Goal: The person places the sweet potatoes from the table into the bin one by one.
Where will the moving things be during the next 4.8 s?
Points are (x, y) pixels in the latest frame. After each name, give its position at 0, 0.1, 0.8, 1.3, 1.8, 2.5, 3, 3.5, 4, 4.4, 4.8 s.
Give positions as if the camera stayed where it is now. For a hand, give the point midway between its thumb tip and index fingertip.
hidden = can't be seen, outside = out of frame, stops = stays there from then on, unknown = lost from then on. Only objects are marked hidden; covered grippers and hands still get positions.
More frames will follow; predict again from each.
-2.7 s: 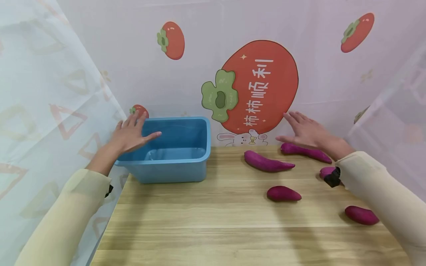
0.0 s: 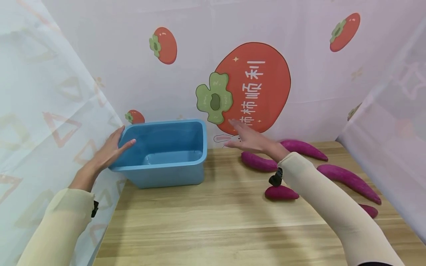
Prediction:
blue plastic bin: (163, 154) (163, 154) (163, 154) (163, 154) (164, 153) (164, 153) (167, 153) (171, 153) (178, 153) (183, 152) (190, 152)
left hand: (126, 133) (126, 134) (129, 138) (129, 139) (129, 139) (129, 139) (133, 141) (137, 140) (143, 140) (150, 140) (156, 140)
right hand: (227, 131) (225, 132) (212, 138) (205, 142) (201, 146) (200, 147) unknown

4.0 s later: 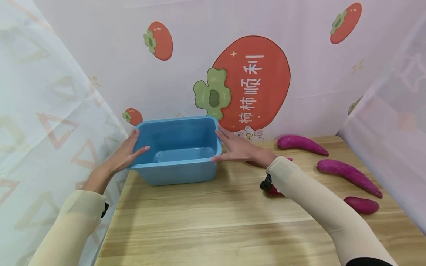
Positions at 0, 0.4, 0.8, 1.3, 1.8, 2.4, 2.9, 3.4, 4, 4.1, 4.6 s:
blue plastic bin: (177, 151) (182, 150) (189, 150) (196, 150) stops
left hand: (141, 138) (148, 138) (154, 138) (161, 138) unknown
right hand: (214, 144) (220, 144) (226, 144) (233, 144) (236, 144) (241, 146) (249, 152) (257, 159) (264, 169) (265, 172) (267, 185)

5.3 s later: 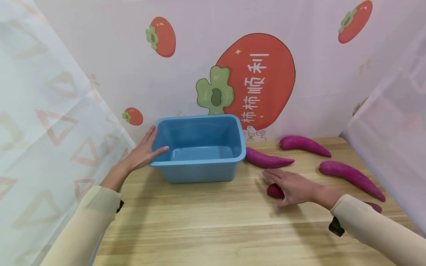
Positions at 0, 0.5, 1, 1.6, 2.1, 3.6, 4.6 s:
short purple sweet potato: (282, 191) (282, 191) (282, 191) (282, 191) (281, 191) (281, 179) (283, 154)
right hand: (270, 192) (269, 193) (269, 193) (269, 193) (268, 191) (272, 185) (273, 159)

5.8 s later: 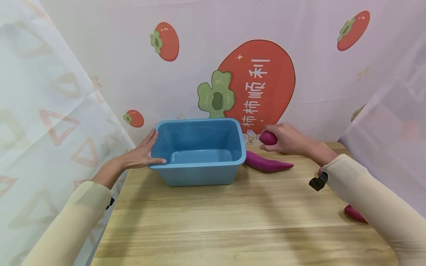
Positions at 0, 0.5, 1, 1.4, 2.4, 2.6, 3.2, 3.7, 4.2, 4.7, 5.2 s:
short purple sweet potato: (273, 138) (266, 130) (254, 125) (246, 121) (227, 113) (223, 111) (210, 112) (199, 115) (189, 118) (182, 119) (177, 121)
right hand: (262, 143) (254, 135) (245, 131) (239, 127) (220, 120) (216, 118) (203, 117) (193, 120) (183, 124) (176, 125) (170, 126)

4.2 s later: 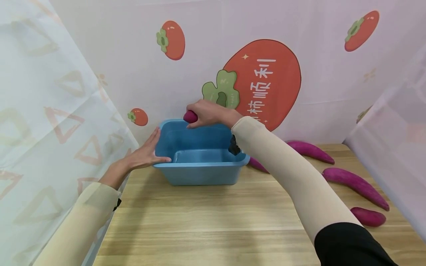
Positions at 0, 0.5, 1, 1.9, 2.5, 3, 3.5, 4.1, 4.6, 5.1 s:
short purple sweet potato: (194, 117) (187, 118) (181, 120) (189, 154) stops
right hand: (187, 123) (180, 124) (174, 125) (169, 123) (172, 122) (173, 123) (179, 124) (184, 127) (190, 131) (195, 132)

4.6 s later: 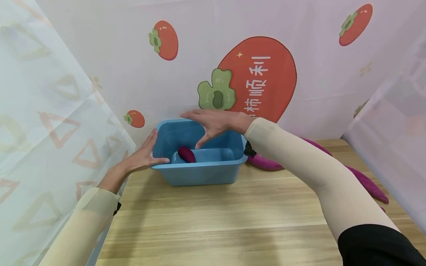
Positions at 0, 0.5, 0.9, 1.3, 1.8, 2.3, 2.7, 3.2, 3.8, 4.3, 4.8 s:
right hand: (187, 131) (192, 132) (200, 136) (211, 137) (230, 135) (248, 133) (256, 136) (257, 143) (255, 147) stops

